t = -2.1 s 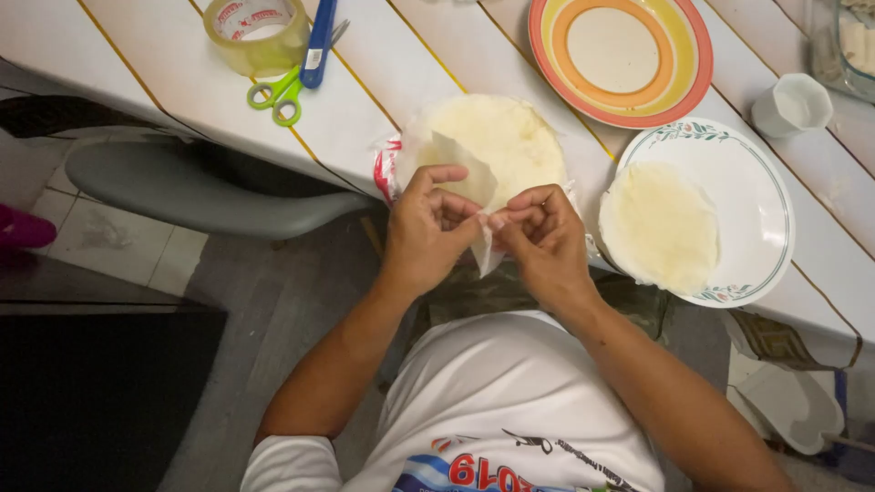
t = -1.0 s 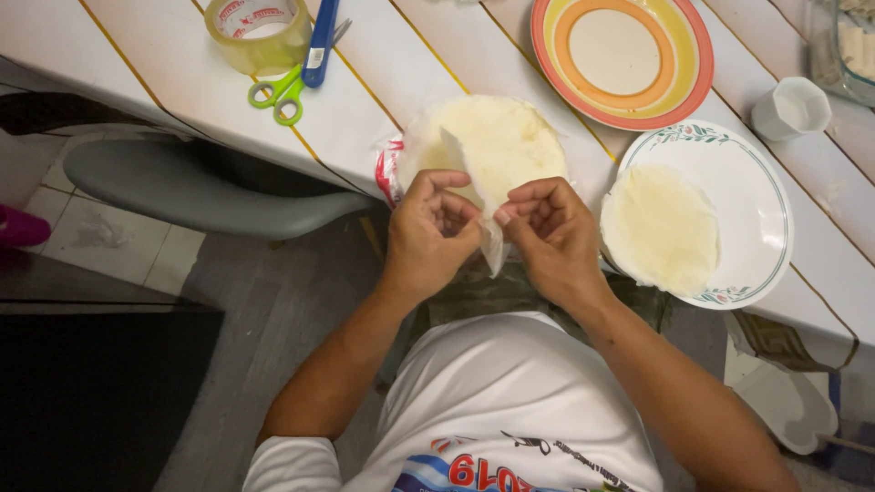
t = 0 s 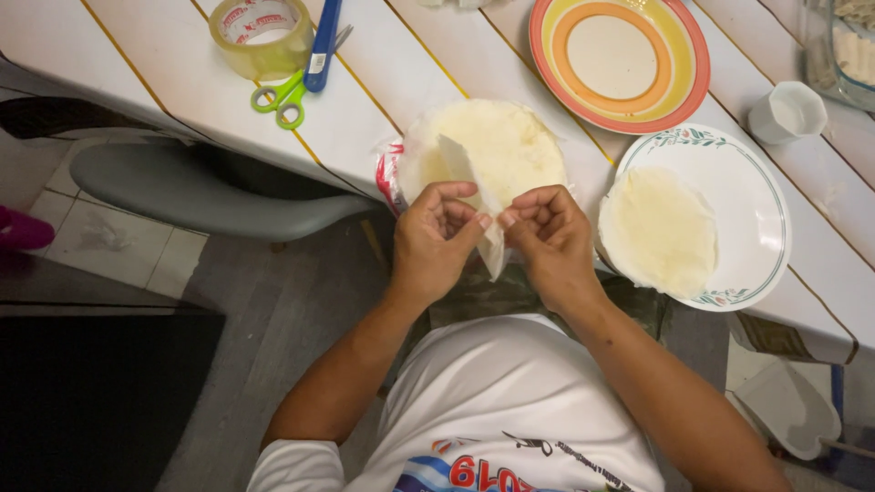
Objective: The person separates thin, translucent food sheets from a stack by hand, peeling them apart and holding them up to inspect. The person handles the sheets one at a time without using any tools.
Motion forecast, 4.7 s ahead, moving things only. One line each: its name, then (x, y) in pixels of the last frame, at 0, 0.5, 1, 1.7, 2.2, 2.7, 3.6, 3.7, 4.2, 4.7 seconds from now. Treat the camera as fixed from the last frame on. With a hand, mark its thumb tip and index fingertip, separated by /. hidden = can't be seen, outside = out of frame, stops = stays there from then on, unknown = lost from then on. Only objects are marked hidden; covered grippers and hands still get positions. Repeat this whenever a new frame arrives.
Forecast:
thin translucent spring roll wrapper: (477, 202) (477, 198) (479, 200) (508, 181) (528, 172) (547, 195) (543, 204) (542, 204) (543, 200) (538, 196)
left hand: (486, 217)/(472, 189) (492, 219)/(483, 196) (485, 223)/(483, 197) (514, 158)/(509, 145) (534, 167)/(533, 163) (541, 199)/(540, 194) (529, 210)/(537, 187) (530, 213)/(539, 189) (538, 213)/(546, 198) (538, 211)/(539, 205)
right hand: (503, 215)/(518, 204) (484, 232)/(513, 200) (493, 210)/(501, 200) (531, 147)/(526, 160) (565, 171)/(555, 181) (566, 196)/(567, 191) (567, 204)/(563, 197) (548, 211)/(557, 199) (555, 210)/(548, 211) (558, 212)/(547, 216)

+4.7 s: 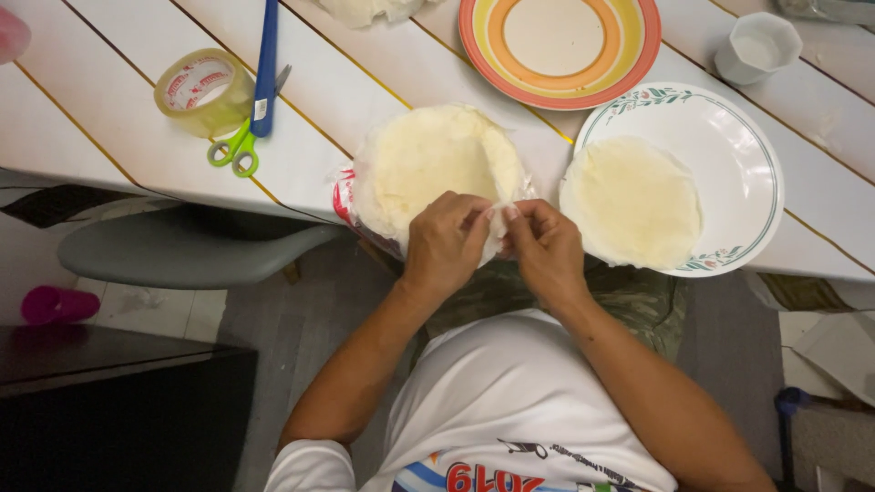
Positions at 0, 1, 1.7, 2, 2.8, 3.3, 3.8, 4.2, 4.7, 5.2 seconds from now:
left hand: (489, 212)/(488, 206) (487, 214)/(491, 208) (487, 214)/(486, 205) (483, 215)/(485, 208) (485, 221)/(487, 214) (476, 219)/(478, 210) (477, 221)/(478, 217) (478, 221)/(478, 219) (469, 218)/(470, 217) (481, 228)/(476, 205)
right hand: (510, 209)/(502, 214) (509, 210)/(506, 209) (508, 211)/(503, 216) (507, 213)/(503, 214) (500, 217)/(499, 214) (500, 215)/(496, 215) (508, 211)/(503, 218) (505, 213)/(501, 214) (500, 218)/(497, 228) (498, 221)/(495, 231)

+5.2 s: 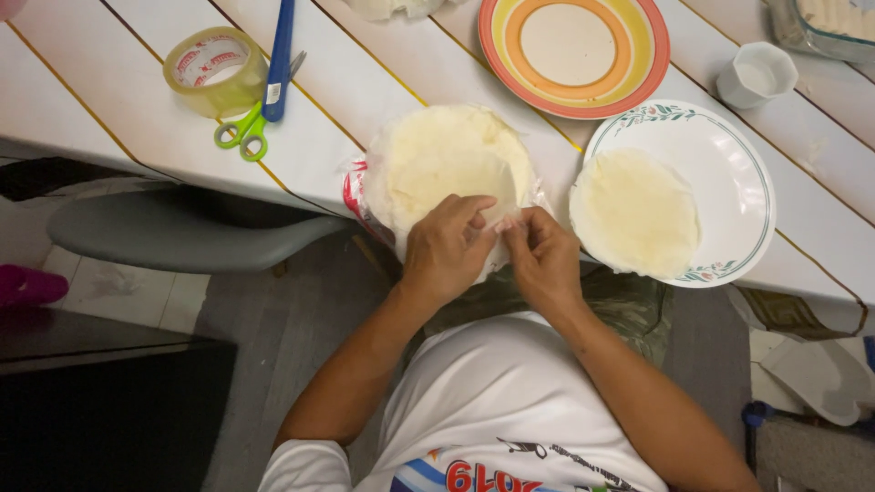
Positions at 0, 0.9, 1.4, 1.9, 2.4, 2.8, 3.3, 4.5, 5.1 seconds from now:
thin translucent spring roll wrapper: (494, 205) (487, 207) (488, 212) (487, 203) (490, 219) (487, 213) (494, 223) (492, 237) (496, 233)
left hand: (496, 227)/(493, 204) (483, 220)/(490, 216) (480, 222)/(487, 208) (493, 219)/(503, 210) (485, 219)/(492, 210) (498, 226)/(506, 209) (498, 217)/(505, 209) (491, 210)/(492, 208) (496, 203)/(496, 200)
right hand: (512, 222)/(507, 231) (517, 220)/(511, 218) (514, 223)/(510, 224) (513, 219)/(511, 212) (521, 220)/(515, 219) (513, 210)/(507, 206) (516, 211)/(512, 213) (521, 213)/(516, 213) (521, 204)/(517, 204)

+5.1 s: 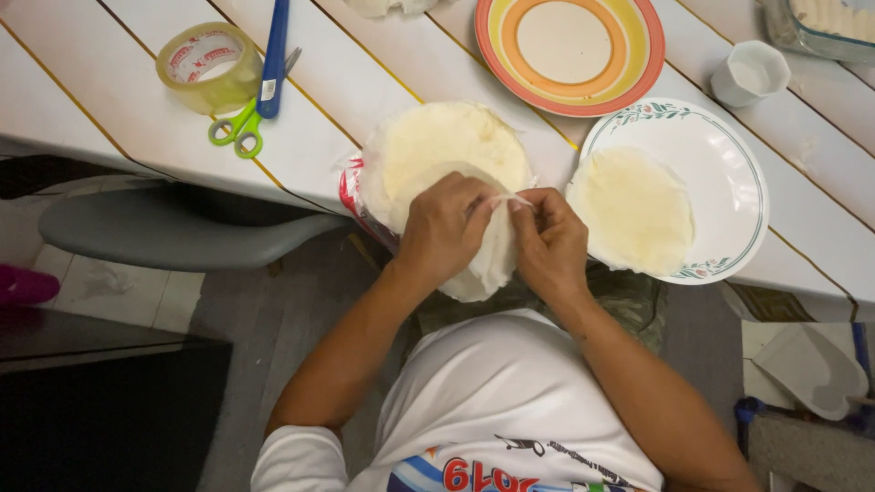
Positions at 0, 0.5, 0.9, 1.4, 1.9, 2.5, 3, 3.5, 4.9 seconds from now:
thin translucent spring roll wrapper: (492, 230) (494, 214) (491, 218) (486, 221) (493, 224) (493, 223) (498, 222) (495, 212) (498, 227)
left hand: (493, 200)/(493, 197) (496, 207)/(494, 202) (493, 200)/(489, 201) (480, 200)/(479, 201) (494, 210)/(490, 213) (482, 207)/(480, 210) (499, 222)/(495, 222) (511, 211)/(512, 207) (497, 210)/(494, 217)
right hand: (517, 201)/(513, 201) (523, 201)/(520, 202) (496, 209)/(505, 219) (501, 219)/(511, 227) (498, 211)/(504, 222) (510, 215)/(515, 220) (512, 206)/(518, 202) (524, 213)/(517, 213) (522, 206)/(518, 218)

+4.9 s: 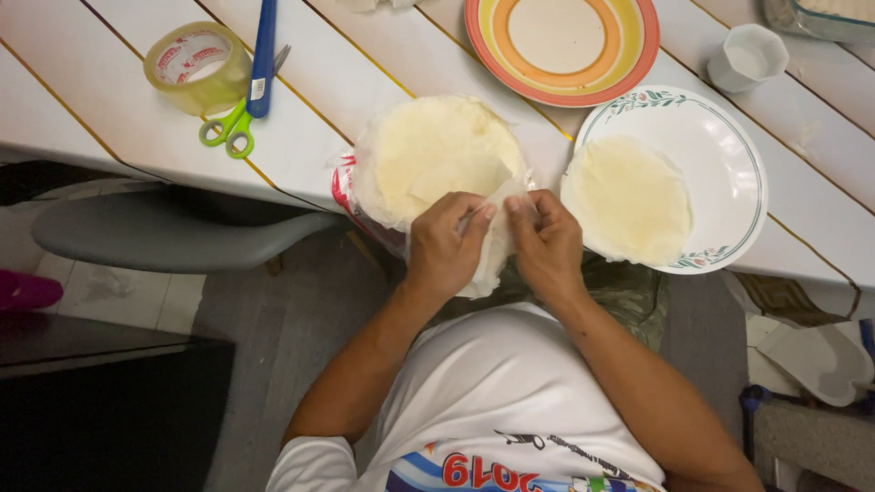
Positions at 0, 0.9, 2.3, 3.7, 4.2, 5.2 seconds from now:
thin translucent spring roll wrapper: (492, 221) (488, 219) (479, 224) (473, 229) (475, 213) (481, 215)
left hand: (490, 204)/(488, 211) (477, 203)/(472, 208) (491, 205)/(482, 213) (464, 196)/(464, 205) (467, 241)/(455, 227) (466, 239)/(457, 216)
right hand: (516, 199)/(512, 212) (519, 202)/(513, 213) (497, 215)/(494, 221) (488, 216)/(491, 219) (481, 233)/(496, 212) (480, 244)/(497, 233)

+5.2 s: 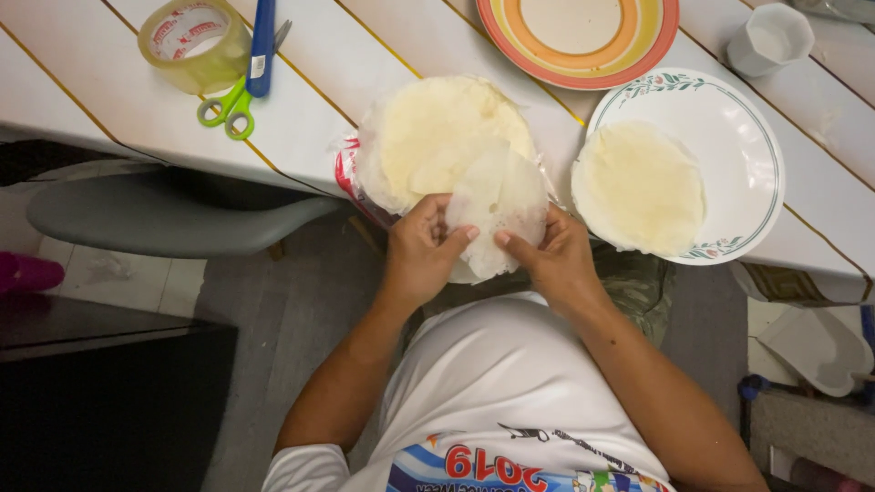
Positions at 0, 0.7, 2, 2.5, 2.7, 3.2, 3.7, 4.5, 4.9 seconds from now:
thin translucent spring roll wrapper: (489, 202) (489, 197) (491, 203) (490, 201) (489, 200) (488, 201) (489, 201) (498, 158) (549, 78)
left hand: (473, 227)/(464, 203) (472, 244)/(458, 205) (477, 261)/(452, 215) (468, 256)/(447, 212) (466, 255)/(448, 211) (476, 265)/(450, 217) (469, 260)/(449, 207) (481, 174)/(489, 118) (515, 90)/(546, 48)
right hand: (488, 232)/(506, 221) (494, 232)/(512, 218) (479, 266)/(494, 244) (494, 268)/(509, 248) (494, 268)/(508, 247) (490, 260)/(506, 243) (477, 262)/(488, 248) (494, 179)/(511, 173) (532, 120)/(544, 110)

